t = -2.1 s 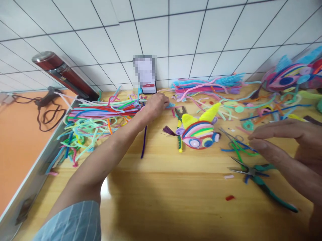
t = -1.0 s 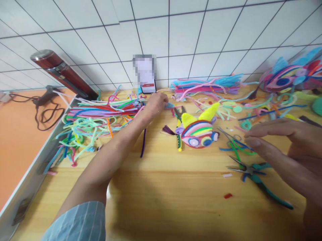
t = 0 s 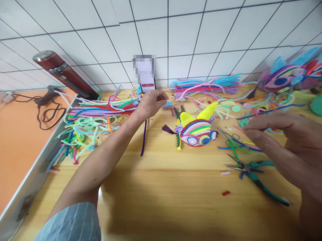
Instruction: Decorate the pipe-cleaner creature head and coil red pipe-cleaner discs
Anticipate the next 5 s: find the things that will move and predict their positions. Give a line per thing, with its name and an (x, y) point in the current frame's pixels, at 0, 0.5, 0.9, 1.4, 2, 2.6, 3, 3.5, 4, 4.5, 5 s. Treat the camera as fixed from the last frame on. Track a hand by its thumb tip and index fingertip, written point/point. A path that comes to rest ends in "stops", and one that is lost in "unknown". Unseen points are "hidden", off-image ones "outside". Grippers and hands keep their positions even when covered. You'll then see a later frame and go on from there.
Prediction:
left hand: (165, 102)/(167, 102) (166, 128)/(164, 125) (183, 158)/(179, 152) (182, 154)/(183, 153) (195, 146)/(196, 142) (194, 145)/(197, 142) (196, 145)/(197, 141) (192, 143)/(194, 141) stops
right hand: (247, 131)/(248, 128) (245, 144)/(247, 144) (223, 146)/(222, 148) (223, 140)/(223, 142) (221, 147)/(220, 149) (221, 148)/(220, 150) (220, 144)/(219, 143) (216, 137)/(215, 136) (212, 136)/(211, 135) (211, 136)/(211, 133) (214, 134)/(211, 128)

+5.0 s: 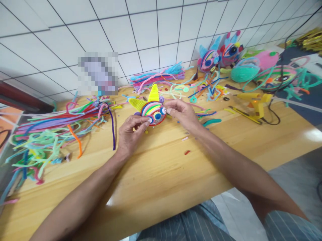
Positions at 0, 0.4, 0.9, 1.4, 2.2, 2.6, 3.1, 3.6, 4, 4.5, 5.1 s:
left hand: (149, 123)/(150, 120) (150, 123)/(150, 120) (149, 122)/(150, 119) (140, 121)/(136, 113) (149, 123)/(145, 119) (149, 122)/(145, 119) (148, 121)/(145, 118) (151, 126)/(145, 115) stops
right hand: (164, 110)/(164, 107) (164, 110)/(163, 109) (165, 107)/(164, 108) (164, 109)/(162, 107) (163, 112)/(162, 109) (163, 112)/(162, 110) (163, 112)/(162, 110) (155, 128)/(150, 120) (153, 118)/(152, 117) (170, 125)/(167, 126) (168, 122)/(169, 123)

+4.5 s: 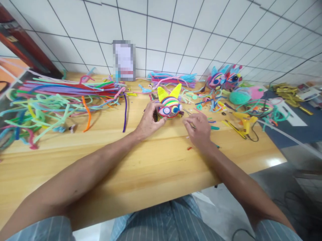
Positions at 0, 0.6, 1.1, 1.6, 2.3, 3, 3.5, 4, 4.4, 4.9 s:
left hand: (165, 119)/(164, 107) (165, 118)/(163, 107) (166, 118)/(163, 107) (167, 119)/(162, 106) (169, 118)/(159, 106) (169, 119)/(159, 105) (165, 116)/(157, 102) unknown
right hand: (183, 121)/(180, 121) (179, 119)/(180, 120) (173, 118)/(175, 124) (184, 116)/(185, 115) (196, 108)/(195, 112) (195, 123)/(195, 117) (183, 116)/(184, 109) (171, 117)/(174, 110) (172, 116)/(174, 109) (200, 117)/(197, 116)

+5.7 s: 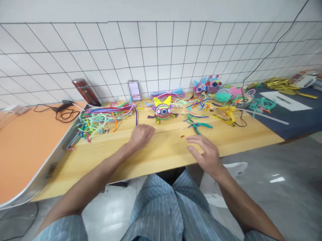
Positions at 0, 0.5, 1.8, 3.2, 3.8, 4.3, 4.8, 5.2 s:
left hand: (158, 131)/(153, 135) (186, 157)/(186, 161) (187, 141)/(193, 131) (181, 149)/(180, 151) (180, 151)/(182, 153) (182, 146)/(178, 150) (165, 136)/(164, 142) (159, 124)/(157, 128)

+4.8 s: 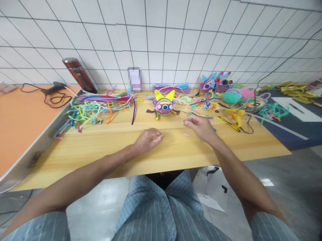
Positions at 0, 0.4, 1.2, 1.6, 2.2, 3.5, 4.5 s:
short yellow pipe-cleaner piece: hidden hidden hidden hidden hidden (226, 93) (174, 122)
left hand: (163, 136)/(161, 141) (158, 121)/(156, 125) (159, 132)/(159, 135) (161, 135)/(160, 138) (162, 136)/(160, 139) (162, 136)/(160, 139) (173, 125)/(171, 128)
right hand: (184, 123)/(183, 124) (178, 111)/(180, 112) (195, 118)/(197, 117) (229, 100)/(227, 99) (210, 109)/(207, 110) (224, 95)/(224, 99) (198, 114)/(196, 115)

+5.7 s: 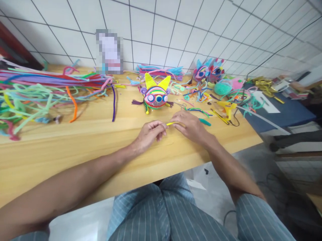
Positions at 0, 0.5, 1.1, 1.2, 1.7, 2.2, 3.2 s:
short yellow pipe-cleaner piece: (170, 124) (162, 119) stops
left hand: (168, 127)/(166, 130) (162, 120)/(161, 121) (164, 114)/(158, 118) (165, 116)/(157, 119) (166, 117)/(158, 122) (164, 115)/(157, 121) (162, 117)/(158, 122)
right hand: (172, 123)/(170, 124) (165, 116)/(161, 118) (164, 121)/(162, 117) (164, 122)/(163, 117) (163, 124)/(162, 119) (165, 116)/(163, 116) (165, 120)/(166, 121)

